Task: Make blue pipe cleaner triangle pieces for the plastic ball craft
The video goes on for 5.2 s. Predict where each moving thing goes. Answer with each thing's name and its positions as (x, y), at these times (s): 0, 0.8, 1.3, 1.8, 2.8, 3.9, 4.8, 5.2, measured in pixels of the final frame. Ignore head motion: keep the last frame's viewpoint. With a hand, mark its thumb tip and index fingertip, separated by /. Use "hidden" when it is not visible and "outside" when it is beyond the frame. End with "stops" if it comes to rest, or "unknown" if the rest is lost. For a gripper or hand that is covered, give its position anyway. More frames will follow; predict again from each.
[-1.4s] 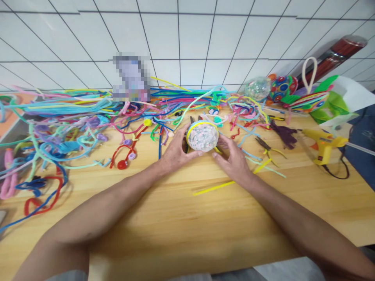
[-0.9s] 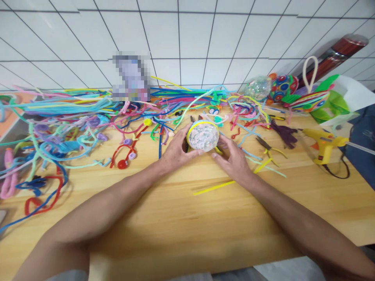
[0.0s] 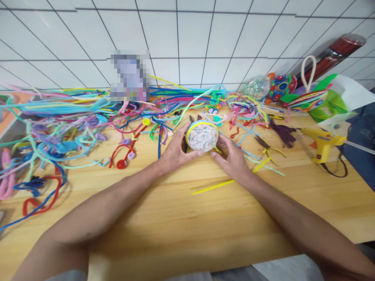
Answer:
left hand: (204, 154)/(194, 121) (202, 153)/(194, 123) (202, 153)/(194, 122) (202, 151)/(194, 122) (203, 153)/(193, 122) (203, 153)/(194, 123) (203, 155)/(193, 122) (200, 150)/(186, 119)
right hand: (212, 153)/(214, 135) (212, 153)/(214, 134) (211, 152)/(214, 134) (211, 151)/(214, 133) (214, 149)/(220, 132) (205, 186)/(204, 189) (208, 181)/(205, 186) (210, 181)/(204, 184)

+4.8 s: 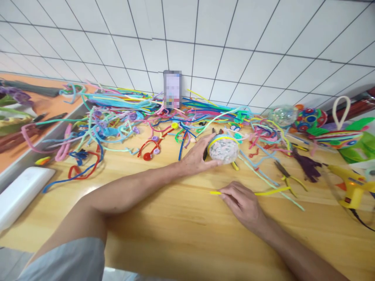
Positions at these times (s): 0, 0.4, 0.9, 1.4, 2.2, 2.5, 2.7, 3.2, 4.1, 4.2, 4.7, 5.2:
dark blue pipe cleaner: (87, 169) (87, 169) (87, 169) (87, 169) (79, 148) (78, 133) (78, 121) (105, 112) (160, 173) (155, 168) (151, 176) (183, 181)
bent red pipe cleaner: (84, 169) (84, 169) (84, 169) (84, 169) (82, 159) (83, 156) (84, 154) (105, 141) (130, 163) (130, 161) (133, 165) (146, 168)
left hand: (222, 166)/(218, 134) (220, 160)/(213, 130) (200, 135)/(200, 124) (101, 119)/(99, 121) (85, 115)/(69, 125) unknown
right hand: (222, 192)/(219, 195) (224, 192)/(218, 194) (223, 192)/(218, 187) (221, 192)/(216, 189) (221, 192)/(215, 189) (220, 192)/(215, 188) (220, 192)/(215, 189) (221, 191)/(216, 189) (217, 192)/(213, 185) (210, 190)/(206, 179) (187, 176)/(186, 178) (225, 187)/(224, 190)

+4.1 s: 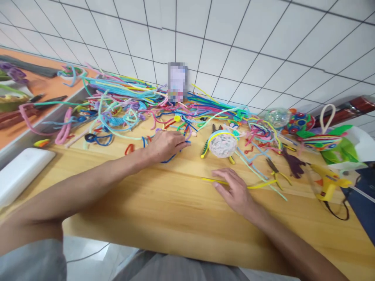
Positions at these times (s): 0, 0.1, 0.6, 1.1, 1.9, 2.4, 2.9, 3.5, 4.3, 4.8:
dark blue pipe cleaner: (164, 161) (159, 156) (155, 164) (184, 171) (196, 164) (201, 191) (211, 191) (219, 184) (218, 146) hidden
bent red pipe cleaner: (135, 150) (134, 148) (135, 152) (148, 157) (150, 136) stops
left hand: (188, 142)/(178, 147) (188, 146)/(178, 150) (185, 165)/(177, 166) (178, 171)/(171, 171) (158, 149)/(151, 152) (168, 149)/(165, 149) (214, 200)/(209, 195) (225, 190)/(215, 194) (212, 150)/(208, 156) (154, 94)/(149, 89)
right hand: (215, 181)/(212, 175) (209, 179)/(206, 169) (188, 165)/(187, 167) (222, 177)/(221, 180) (237, 178)/(236, 178) (240, 174)/(239, 175) (242, 178)/(240, 179) (248, 179)/(236, 171) (259, 174)/(250, 172) (231, 177)/(229, 176)

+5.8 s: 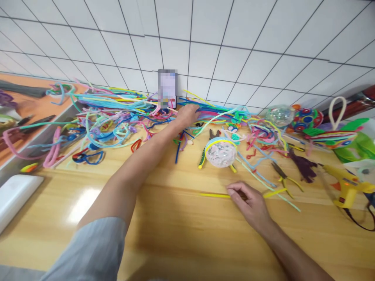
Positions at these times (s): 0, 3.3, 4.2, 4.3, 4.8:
light blue pipe cleaner: hidden (221, 111) (222, 109) (226, 110) (293, 101)
left hand: (198, 113)/(197, 112) (212, 123)/(214, 123) (210, 120)/(212, 120) (209, 120)/(212, 119) (208, 115)/(211, 111)
right hand: (229, 189)/(227, 192) (249, 104)/(244, 103) (254, 106)/(252, 107) (260, 107)/(257, 110) (353, 112)/(338, 110)

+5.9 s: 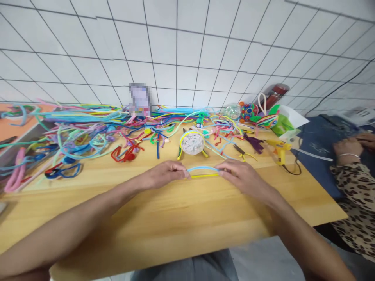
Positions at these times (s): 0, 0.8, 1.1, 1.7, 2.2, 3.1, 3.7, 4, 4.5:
light blue pipe cleaner: (203, 168) (184, 162) (184, 166) (189, 161) (196, 163) (200, 169) (196, 164) (197, 165) (199, 174)
left hand: (189, 176)/(188, 181) (186, 168)/(188, 176) (188, 176)/(193, 174) (187, 173)/(185, 179) (188, 180)/(183, 188) (188, 172)/(180, 182) (186, 168)/(181, 177) (185, 168)/(182, 175) (183, 164)/(180, 172)
right hand: (220, 171)/(215, 172) (187, 173)/(190, 181) (186, 177)/(190, 187) (194, 171)/(194, 175) (198, 171)/(193, 163) (194, 173)/(190, 170) (192, 168)/(188, 169) (189, 166)/(185, 165) (191, 169)/(186, 169)

